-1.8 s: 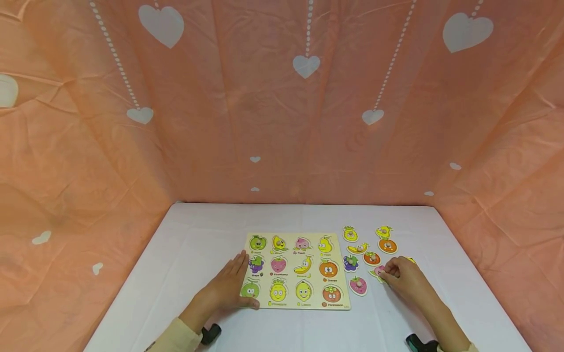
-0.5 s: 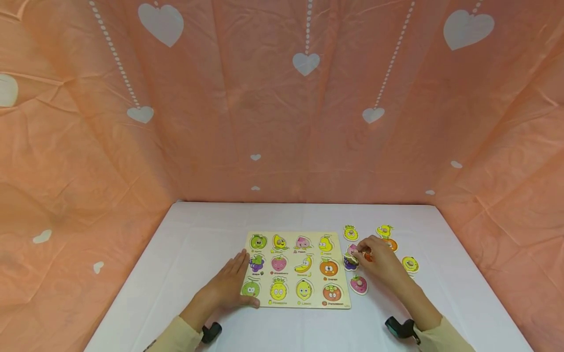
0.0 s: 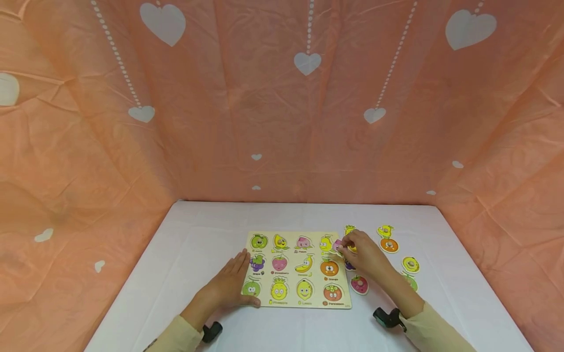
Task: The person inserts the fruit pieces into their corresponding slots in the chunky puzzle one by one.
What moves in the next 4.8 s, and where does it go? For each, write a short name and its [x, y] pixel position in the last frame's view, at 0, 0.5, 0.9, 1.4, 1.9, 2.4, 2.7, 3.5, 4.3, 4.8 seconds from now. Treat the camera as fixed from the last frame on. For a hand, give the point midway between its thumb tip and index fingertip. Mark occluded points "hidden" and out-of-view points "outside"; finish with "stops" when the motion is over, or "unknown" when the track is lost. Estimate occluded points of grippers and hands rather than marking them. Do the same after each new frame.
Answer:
pink peach puzzle piece: [338, 246] [327, 242] [319, 240] [311, 239] [306, 240] stops
right hand: [337, 250] [326, 245] [317, 241] [308, 240] [303, 241] stops

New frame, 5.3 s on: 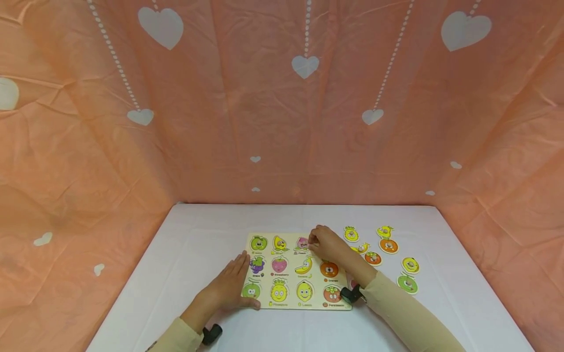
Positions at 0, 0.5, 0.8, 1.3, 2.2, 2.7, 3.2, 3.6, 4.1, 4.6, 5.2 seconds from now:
right hand: [306, 247] [313, 246] [319, 245] [332, 242] [359, 239] [373, 235] [383, 233] [383, 232] [383, 233] [383, 234] [381, 230]

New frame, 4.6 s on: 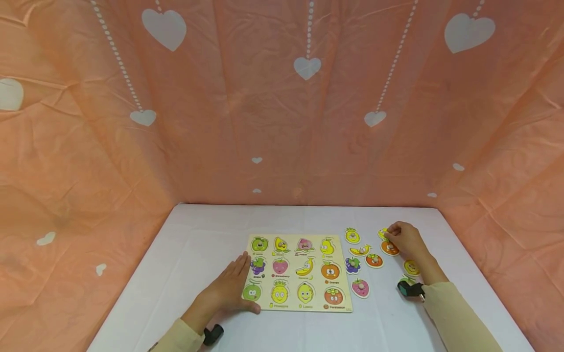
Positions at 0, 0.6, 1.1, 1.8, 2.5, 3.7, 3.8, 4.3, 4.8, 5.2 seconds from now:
yellow pear puzzle piece: [385, 234] [384, 231] [381, 229] [367, 230] [351, 234] [329, 244] stops
right hand: [385, 236] [382, 232] [380, 229] [366, 230] [350, 235] [329, 245] stops

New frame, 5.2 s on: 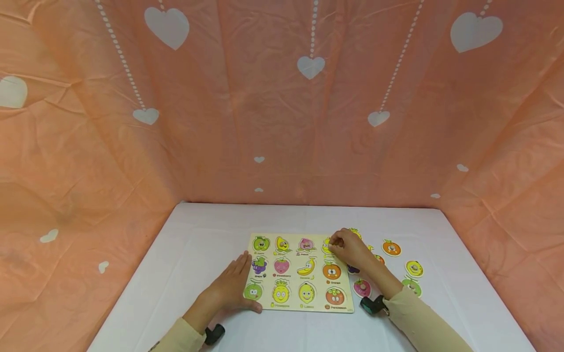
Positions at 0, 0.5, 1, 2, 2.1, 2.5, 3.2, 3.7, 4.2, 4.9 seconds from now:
right hand: [327, 247] [326, 248] [326, 248] [335, 248] [337, 247] [344, 249] [351, 258] [352, 265] stops

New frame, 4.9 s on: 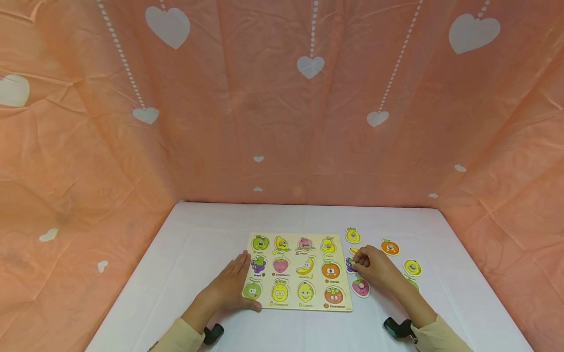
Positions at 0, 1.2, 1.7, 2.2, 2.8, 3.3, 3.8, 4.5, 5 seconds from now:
purple grape puzzle piece: [352, 264] [336, 250] [326, 248] [315, 248] [301, 250] [292, 253] [281, 257] [272, 260] [265, 262]
right hand: [350, 267] [335, 251] [324, 248] [313, 249] [300, 252] [290, 254] [279, 257] [269, 260] [263, 260]

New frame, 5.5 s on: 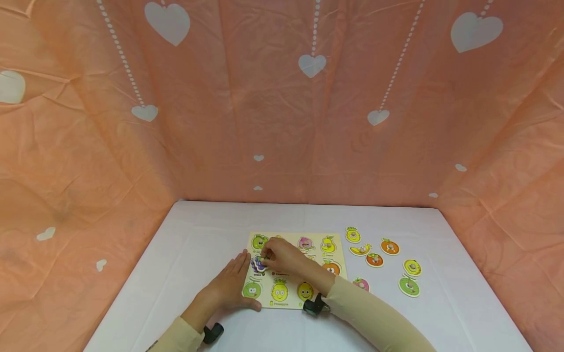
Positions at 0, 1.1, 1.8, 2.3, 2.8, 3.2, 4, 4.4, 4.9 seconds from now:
right hand: [258, 262] [254, 264] [257, 264] [269, 257] [283, 254] [294, 254] [320, 253] [332, 257] [344, 266]

